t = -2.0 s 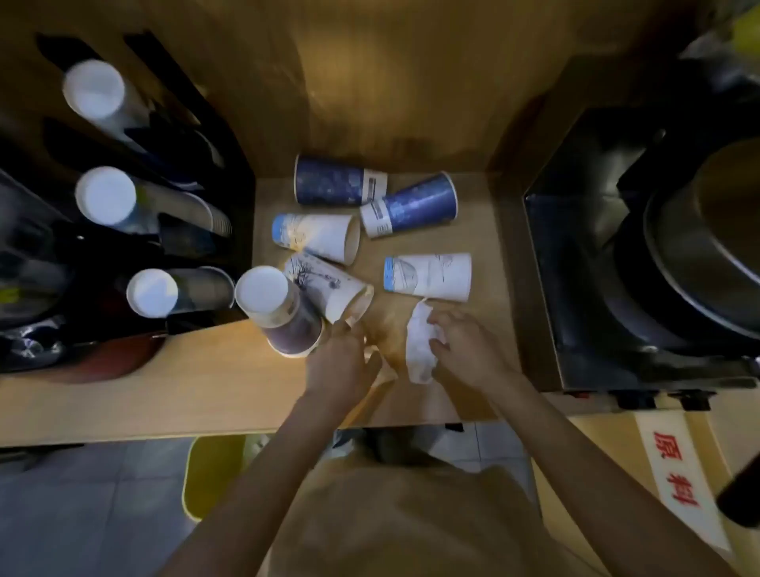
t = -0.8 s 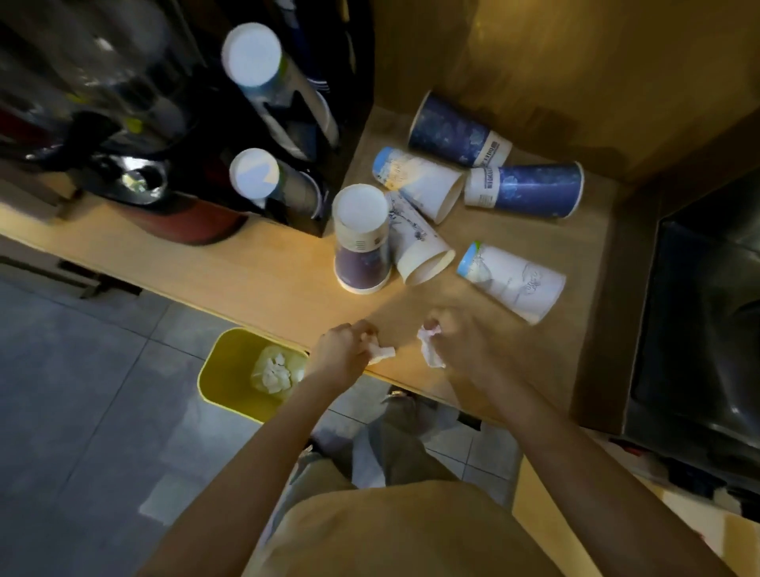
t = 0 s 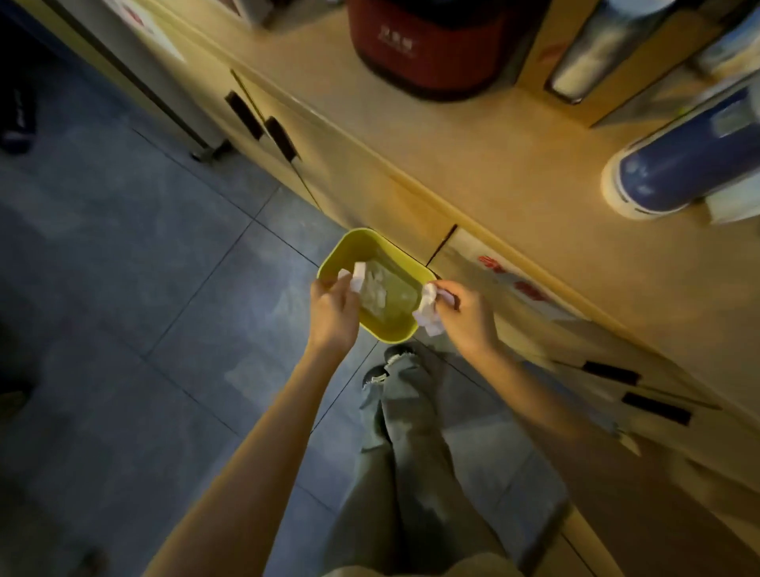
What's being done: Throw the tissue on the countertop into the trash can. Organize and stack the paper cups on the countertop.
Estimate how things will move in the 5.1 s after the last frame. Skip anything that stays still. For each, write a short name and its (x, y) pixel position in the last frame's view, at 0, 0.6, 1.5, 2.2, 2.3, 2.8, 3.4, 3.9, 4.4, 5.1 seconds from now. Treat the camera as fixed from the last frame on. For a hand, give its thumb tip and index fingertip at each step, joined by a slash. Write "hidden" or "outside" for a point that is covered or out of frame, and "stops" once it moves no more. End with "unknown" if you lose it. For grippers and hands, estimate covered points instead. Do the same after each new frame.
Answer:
small crumpled white tissue: (355, 277) (391, 316) (377, 290) hidden hidden hidden hidden hidden hidden hidden
large crumpled white tissue: (429, 309) (410, 314) (395, 297) hidden hidden hidden hidden hidden hidden hidden
white paper cup with tree drawing: (736, 200) (736, 200) (736, 200) (736, 200) (736, 200) (756, 129) outside outside outside outside
left hand: (353, 281)/(351, 273) (380, 319)/(385, 308) (377, 294)/(376, 299) (677, 243)/(678, 250) outside/(758, 249) outside outside outside outside outside
right hand: (441, 300)/(427, 291) (417, 310)/(413, 307) (403, 274)/(404, 275) outside outside outside outside outside outside outside

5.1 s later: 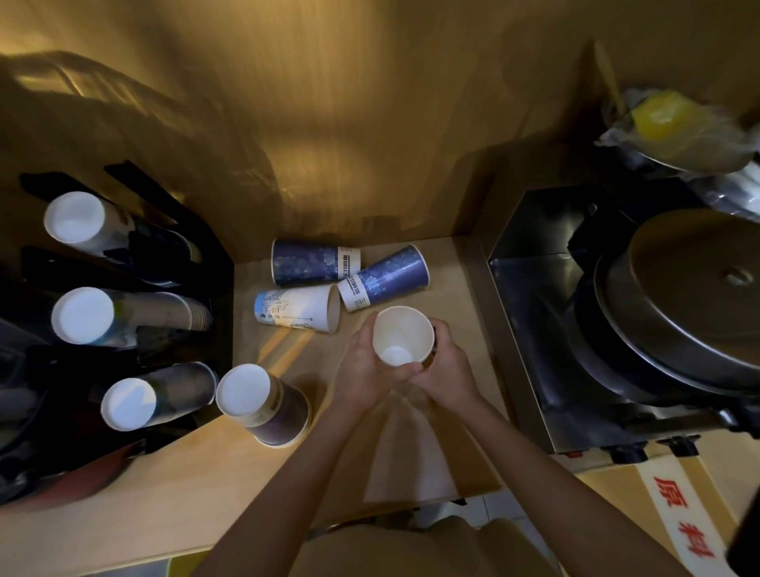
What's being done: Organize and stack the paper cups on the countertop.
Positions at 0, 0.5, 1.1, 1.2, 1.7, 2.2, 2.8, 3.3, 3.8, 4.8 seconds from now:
white paper cup with blue-green base: (406, 355) (376, 334) (367, 323) (367, 324) (366, 324) hidden hidden hidden hidden hidden
white paper cup with tree drawing: (403, 338) (375, 313) (364, 310) (364, 310) (365, 310) hidden hidden hidden hidden hidden
white paper cup with blue base: (298, 308) (278, 305) (284, 309) (283, 315) (328, 244) (375, 314) (394, 310) (455, 322) stops
left hand: (424, 365)/(384, 312) (335, 289)/(336, 280) (326, 327)/(329, 281) (326, 321)/(325, 281) (341, 260)/(294, 206) (389, 342)/(344, 283) (404, 334)/(365, 279) (462, 351)/(432, 291) (459, 347)/(426, 281) (312, 243)/(318, 266)
right hand: (392, 371)/(418, 324) (362, 346)/(390, 297) (356, 342)/(379, 295) (356, 342)/(379, 296) (353, 342)/(378, 298) (362, 349)/(390, 309) (379, 345)/(406, 298) (439, 355)/(478, 317) (413, 369)/(417, 361) (372, 267)/(381, 290)

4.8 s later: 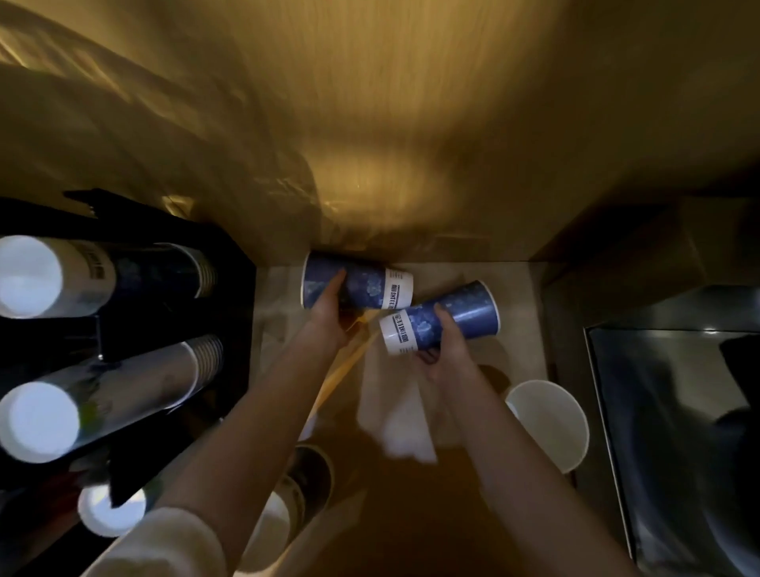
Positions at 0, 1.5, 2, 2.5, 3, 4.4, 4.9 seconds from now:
dark blue paper cup: (356, 283) (410, 488) (417, 513) (409, 554) outside stops
dark blue paper cup: (442, 319) (460, 449) (426, 467) (420, 458) (427, 477) stops
dark blue paper cup: (285, 506) (285, 506) (285, 506) (285, 506) (272, 525) (396, 462) (437, 414)
dark blue paper cup: hidden hidden hidden hidden hidden (290, 491) (322, 449)
left hand: (353, 269)/(357, 290) (447, 469)/(394, 395) (429, 468)/(391, 399) (441, 492)/(383, 405) (288, 552)/(280, 534) (300, 518)/(242, 391) (300, 458)/(281, 379)
right hand: (427, 307)/(431, 327) (415, 500)/(476, 398) (397, 488)/(469, 401) (398, 483)/(458, 392) (286, 576)/(216, 509) (380, 526)/(420, 328) (394, 459)/(379, 381)

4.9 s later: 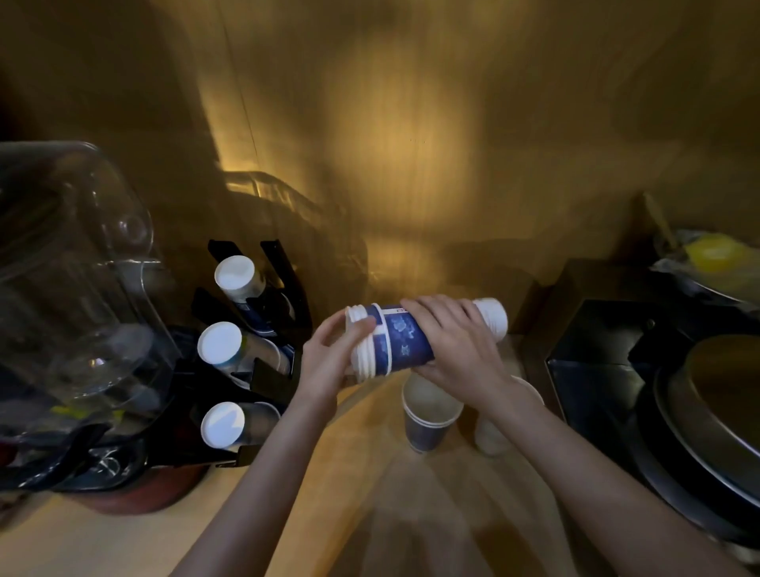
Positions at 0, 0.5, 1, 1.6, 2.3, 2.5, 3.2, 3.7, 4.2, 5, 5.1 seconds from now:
dark blue paper cup: (433, 334) (473, 285) (450, 362) (436, 398) (434, 403) (434, 403) hidden hidden hidden hidden hidden
dark blue paper cup: (375, 341) (363, 330) (371, 333) (391, 347) (439, 361) (467, 332) (441, 354) (430, 394) stops
white paper cup with blue-green base: hidden hidden hidden hidden (386, 363) (377, 357) (362, 344) (381, 341) (452, 350) (527, 355) (536, 347)
white printed paper cup: hidden hidden hidden hidden hidden hidden hidden hidden (423, 335) (485, 317) (510, 315)
left hand: (371, 322)/(358, 310) (319, 343)/(350, 352) (334, 349)/(351, 364) (356, 351)/(356, 353) (390, 346)/(379, 326) (351, 335)/(366, 336) (322, 356)/(356, 359) (337, 343)/(359, 345) (459, 340)/(427, 293) (512, 305)/(475, 268) (556, 332)/(519, 274)
right hand: (411, 364)/(405, 304) (452, 322)/(490, 262) (429, 385)/(473, 333) (429, 407)/(458, 362) (429, 392)/(432, 333) (448, 363)/(450, 312) (428, 374)/(486, 316) (431, 419)/(455, 376) (447, 388)/(473, 323) (504, 386)/(544, 327) (500, 378)/(542, 318)

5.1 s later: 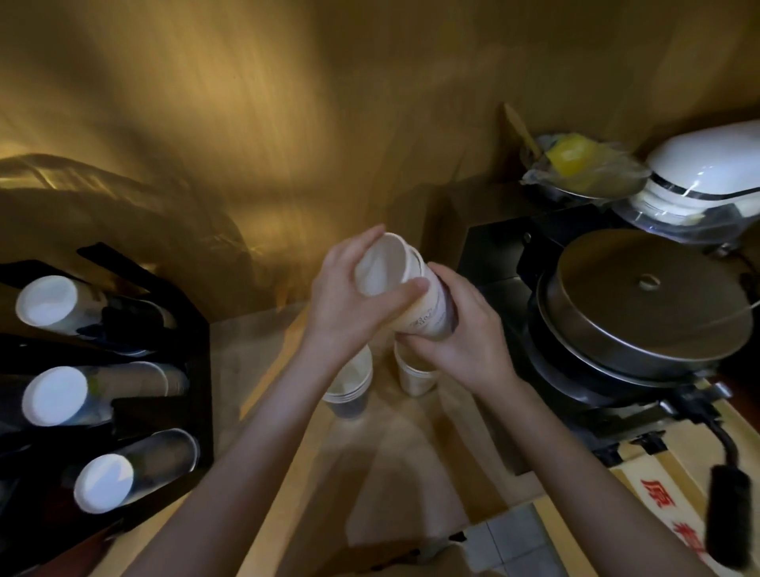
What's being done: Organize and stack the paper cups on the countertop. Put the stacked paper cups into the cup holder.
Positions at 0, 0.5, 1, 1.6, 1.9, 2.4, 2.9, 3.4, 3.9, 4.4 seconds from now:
white paper cup with blue-green base: (416, 375) (416, 375) (404, 346) (385, 299) (373, 268) (112, 358) outside (51, 507) (122, 474) (123, 470)
white paper cup with blue-green base: (422, 297) (438, 318) (437, 347) (433, 301) (348, 292) hidden hidden hidden hidden hidden
white printed paper cup: (389, 271) (440, 307) (438, 343) (433, 296) (338, 300) hidden hidden hidden hidden hidden
left hand: (433, 281)/(389, 224) (466, 329)/(448, 276) (455, 371)/(441, 320) (464, 324)/(440, 248) (384, 313)/(311, 254) (133, 461)/outside outside (27, 528)/outside (99, 510)/(68, 460) (112, 496)/(84, 454)
right hand: (397, 337)/(425, 263) (406, 359)/(438, 308) (432, 384)/(438, 344) (453, 310)/(418, 318) (375, 270)/(321, 298) (82, 452)/(84, 390) outside (102, 499)/(97, 461) (169, 463)/(162, 456) (163, 467)/(158, 445)

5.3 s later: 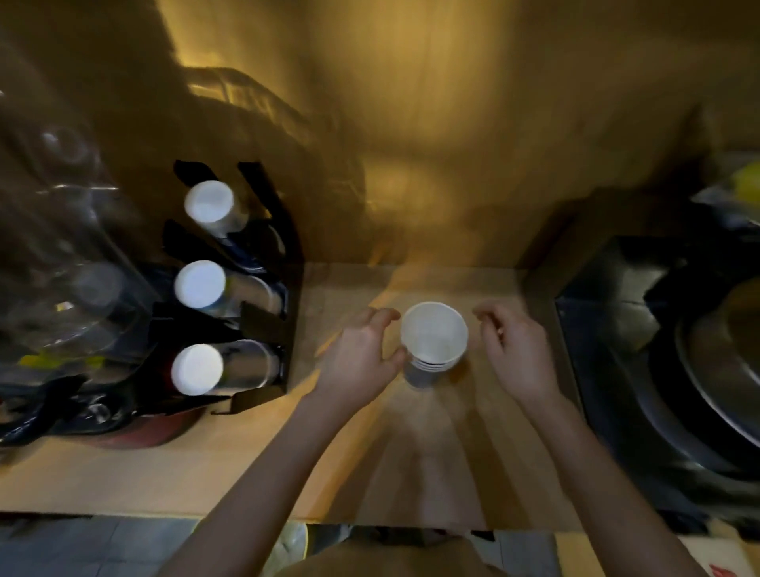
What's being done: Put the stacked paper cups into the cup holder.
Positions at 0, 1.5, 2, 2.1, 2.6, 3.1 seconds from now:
dark blue paper cup: (425, 365) (270, 170) (173, 135) (181, 159) (231, 211) (234, 204)
dark blue paper cup: (433, 335) (239, 263) hidden hidden hidden hidden
left hand: (406, 343)/(398, 309) (284, 271)/(202, 209) (138, 105)/(47, 30) (144, 91)/(34, 14) (219, 191)/(192, 147) (226, 191)/(199, 155)
right hand: (487, 319)/(476, 309) (245, 250)/(251, 192) (180, 211)/(194, 128) (188, 228)/(199, 147) (210, 239)/(227, 201) (211, 240)/(229, 176)

